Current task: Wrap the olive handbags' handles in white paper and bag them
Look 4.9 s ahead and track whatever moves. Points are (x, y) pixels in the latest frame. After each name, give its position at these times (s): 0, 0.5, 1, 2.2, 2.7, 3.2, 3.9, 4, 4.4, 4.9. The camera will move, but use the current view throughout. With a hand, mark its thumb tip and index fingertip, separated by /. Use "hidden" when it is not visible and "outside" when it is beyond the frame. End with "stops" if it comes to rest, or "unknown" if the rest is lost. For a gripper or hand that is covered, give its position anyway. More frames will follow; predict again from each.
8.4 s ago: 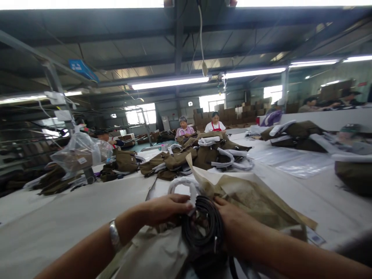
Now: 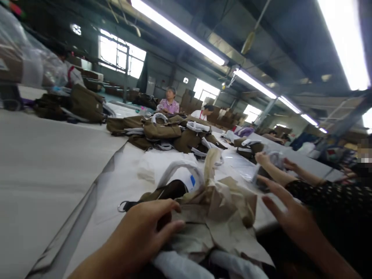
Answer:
crumpled off-white paper sheet: (215, 219) (247, 216) (229, 206) (219, 223) (206, 205) (196, 193) (172, 205) (181, 206) (208, 208) (222, 200)
olive handbag with white-wrapped handles: (171, 209) (189, 216) (196, 213) (205, 236) (216, 213) (211, 207) (197, 228) (210, 227) (206, 228) (212, 224)
left hand: (178, 222)/(178, 219) (241, 278)/(252, 199) (220, 227)/(236, 206) (208, 222)/(234, 212) unknown
right hand: (261, 197)/(257, 182) (285, 220)/(255, 198) (265, 191)/(238, 183) (218, 242)/(213, 226) (229, 216)/(223, 222) (228, 207)/(222, 204) (226, 223)/(219, 227) (223, 225)/(215, 228) (225, 225)/(220, 222) (224, 224)/(218, 219)

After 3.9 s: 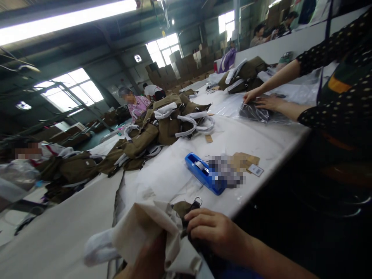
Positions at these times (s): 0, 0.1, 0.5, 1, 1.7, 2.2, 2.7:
crumpled off-white paper sheet: (157, 231) (161, 230) (175, 228) (180, 216) (182, 227) (180, 238) (172, 225)
olive handbag with white-wrapped handles: (177, 248) (178, 254) (169, 264) (167, 262) (170, 252) (172, 240) (175, 244)
right hand: (195, 235)/(191, 243) (195, 238)/(189, 244) (196, 236)/(189, 237) (194, 238)/(186, 237) (198, 237)/(193, 236) (199, 232)/(195, 234) (193, 235)/(186, 235)

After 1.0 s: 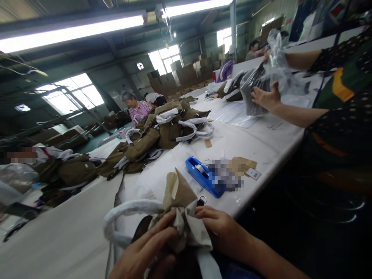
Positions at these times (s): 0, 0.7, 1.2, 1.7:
crumpled off-white paper sheet: (183, 213) (184, 225) (182, 237) (173, 225)
olive handbag with white-wrapped handles: (171, 256) (173, 247) (175, 238) (177, 241)
left hand: (167, 250)/(176, 232) (169, 246)/(187, 236) (172, 260)/(190, 245) (170, 241)/(183, 225)
right hand: (196, 234)/(189, 233) (200, 233)/(195, 232) (200, 228)/(197, 231) (195, 231)/(189, 231)

